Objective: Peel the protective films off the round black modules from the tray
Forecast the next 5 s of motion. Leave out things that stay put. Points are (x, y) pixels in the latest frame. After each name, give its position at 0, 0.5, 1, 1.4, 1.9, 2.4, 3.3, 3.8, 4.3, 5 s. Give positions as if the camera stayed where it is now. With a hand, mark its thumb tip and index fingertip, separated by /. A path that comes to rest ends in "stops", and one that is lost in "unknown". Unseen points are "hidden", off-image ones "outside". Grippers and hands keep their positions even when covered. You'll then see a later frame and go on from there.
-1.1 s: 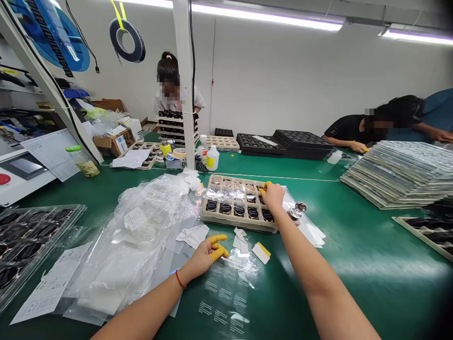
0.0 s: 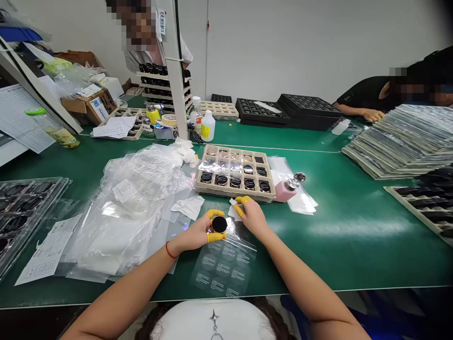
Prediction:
round black module: (219, 224) (216, 222) (213, 216) (214, 214) (213, 211) (218, 220) stops
small white wipe: (235, 210) (213, 218) (211, 220) (230, 199) (226, 203) stops
white and yellow card: (255, 220) (255, 220) (255, 220) (255, 220) (255, 220) (255, 220) (255, 220) (255, 220) (251, 219) (219, 220)
clear sheet of printed films: (224, 263) (224, 263) (224, 263) (224, 263) (224, 246) (229, 252) stops
left hand: (225, 237)/(225, 218) (222, 230)/(222, 216) (221, 227)/(219, 210) (221, 223)/(218, 209) (219, 220)/(216, 206) (224, 230)/(223, 212) (224, 232)/(224, 214) stops
right hand: (236, 210)/(235, 211) (217, 219)/(210, 219) (216, 222)/(208, 221) (234, 200)/(233, 193) (233, 215)/(233, 216) (224, 214)/(223, 215) (224, 216)/(223, 217) (228, 215)/(226, 211) (250, 219)/(248, 219) (226, 225)/(218, 224)

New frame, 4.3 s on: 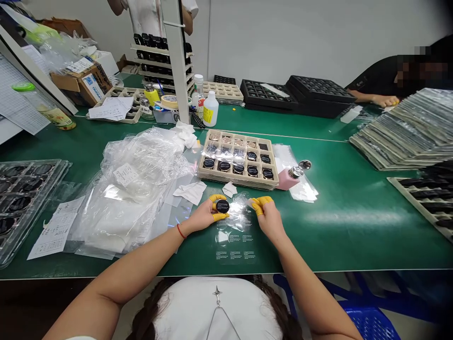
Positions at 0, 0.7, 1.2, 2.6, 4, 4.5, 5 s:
round black module: (222, 206) (220, 204) (223, 205) (219, 205) hidden (265, 144) (265, 144)
round black module: (251, 144) (251, 144) (251, 144) (251, 144) (252, 140) (213, 202) (218, 205)
white and yellow card: (254, 204) (222, 203) (257, 199) (261, 200) stops
left hand: (229, 216)/(226, 200) (229, 216)/(228, 201) (229, 217)/(228, 201) (225, 214)/(223, 195) (220, 202)/(222, 192) (225, 210)/(226, 191) (227, 213)/(225, 197)
right hand: (253, 204)/(250, 204) (229, 209)/(220, 208) (258, 198)/(256, 194) (222, 203)/(219, 203) (252, 141)/(252, 139) (225, 206)/(217, 206) (233, 199)/(230, 197)

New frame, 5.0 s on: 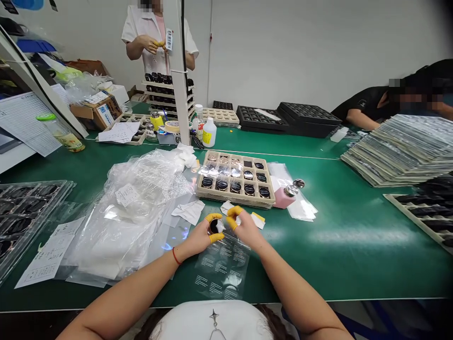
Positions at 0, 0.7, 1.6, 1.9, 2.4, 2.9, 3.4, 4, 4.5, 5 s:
round black module: (215, 226) (213, 224) (217, 222) (212, 216) (216, 221) (218, 225) stops
small white wipe: (227, 208) (212, 222) (222, 211) stops
clear sheet of printed films: (222, 266) (222, 266) (222, 266) (222, 249) (221, 266) stops
left hand: (224, 234)/(223, 217) (221, 235)/(221, 218) (223, 233)/(221, 217) (219, 224)/(215, 209) (222, 230)/(221, 214) (225, 235)/(224, 218) stops
right hand: (230, 219)/(227, 218) (216, 226)/(213, 228) (220, 217)/(216, 216) (228, 216)/(224, 216) (234, 208)/(234, 208) (223, 219)/(223, 222) (224, 221)/(223, 223) (224, 220)/(223, 222) (226, 220)/(224, 221) (257, 218)/(255, 218)

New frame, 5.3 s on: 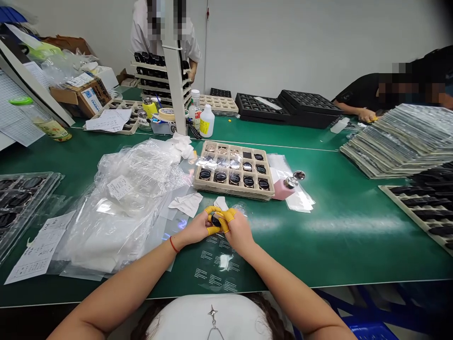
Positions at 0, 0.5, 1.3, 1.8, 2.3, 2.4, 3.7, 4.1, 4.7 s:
round black module: (216, 219) (217, 220) (219, 218) (216, 214) (216, 214) (217, 214) hidden (247, 154) (247, 154)
round black module: (235, 152) (235, 152) (235, 152) (235, 152) (235, 152) (235, 152) (235, 147) (212, 209) (216, 214)
white and yellow card: (219, 217) (219, 219) (255, 214) stops
left hand: (224, 229)/(224, 212) (227, 232)/(226, 216) (225, 231)/(223, 211) (222, 223)/(219, 205) (223, 222)/(220, 206) (223, 223)/(220, 206) (221, 219)/(221, 208) (221, 217)/(220, 205) (226, 225)/(223, 208)
right hand: (223, 220)/(219, 218) (227, 221)/(217, 219) (238, 213)/(235, 207) (215, 220)/(213, 216) (216, 220)/(212, 217) (216, 222)/(211, 218) (227, 141)/(229, 138) (221, 217)/(211, 214) (229, 215)/(225, 213)

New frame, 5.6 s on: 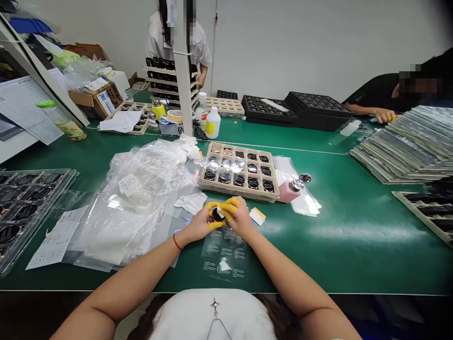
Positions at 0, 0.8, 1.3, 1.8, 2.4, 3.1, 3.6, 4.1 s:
round black module: (218, 214) (221, 215) (216, 211) (210, 202) (219, 212) (222, 217) stops
small white wipe: (221, 212) (227, 202) stops
clear sheet of printed films: (224, 250) (224, 250) (226, 244) (231, 237) stops
left hand: (224, 225)/(223, 209) (227, 225)/(224, 210) (222, 216)/(219, 201) (215, 210)/(210, 193) (224, 220)/(221, 205) (227, 227)/(226, 210) stops
right hand: (221, 214)/(215, 213) (228, 204)/(225, 202) (232, 211)/(228, 209) (238, 207)/(234, 198) (238, 204)/(240, 206) (225, 210)/(223, 212) stops

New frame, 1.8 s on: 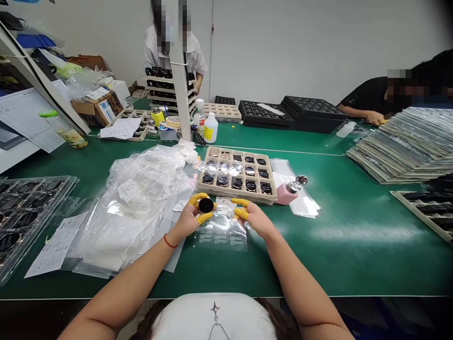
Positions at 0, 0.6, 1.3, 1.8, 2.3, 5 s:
round black module: (206, 205) (216, 215) (219, 220) (218, 220) (218, 220) hidden
left hand: (212, 213)/(207, 197) (221, 223)/(218, 208) (224, 230)/(223, 213) stops
right hand: (235, 209)/(231, 201) (235, 207)/(236, 209) (222, 213)/(220, 215) (223, 214)/(220, 214) (224, 215)/(222, 215) (229, 156)/(232, 154)

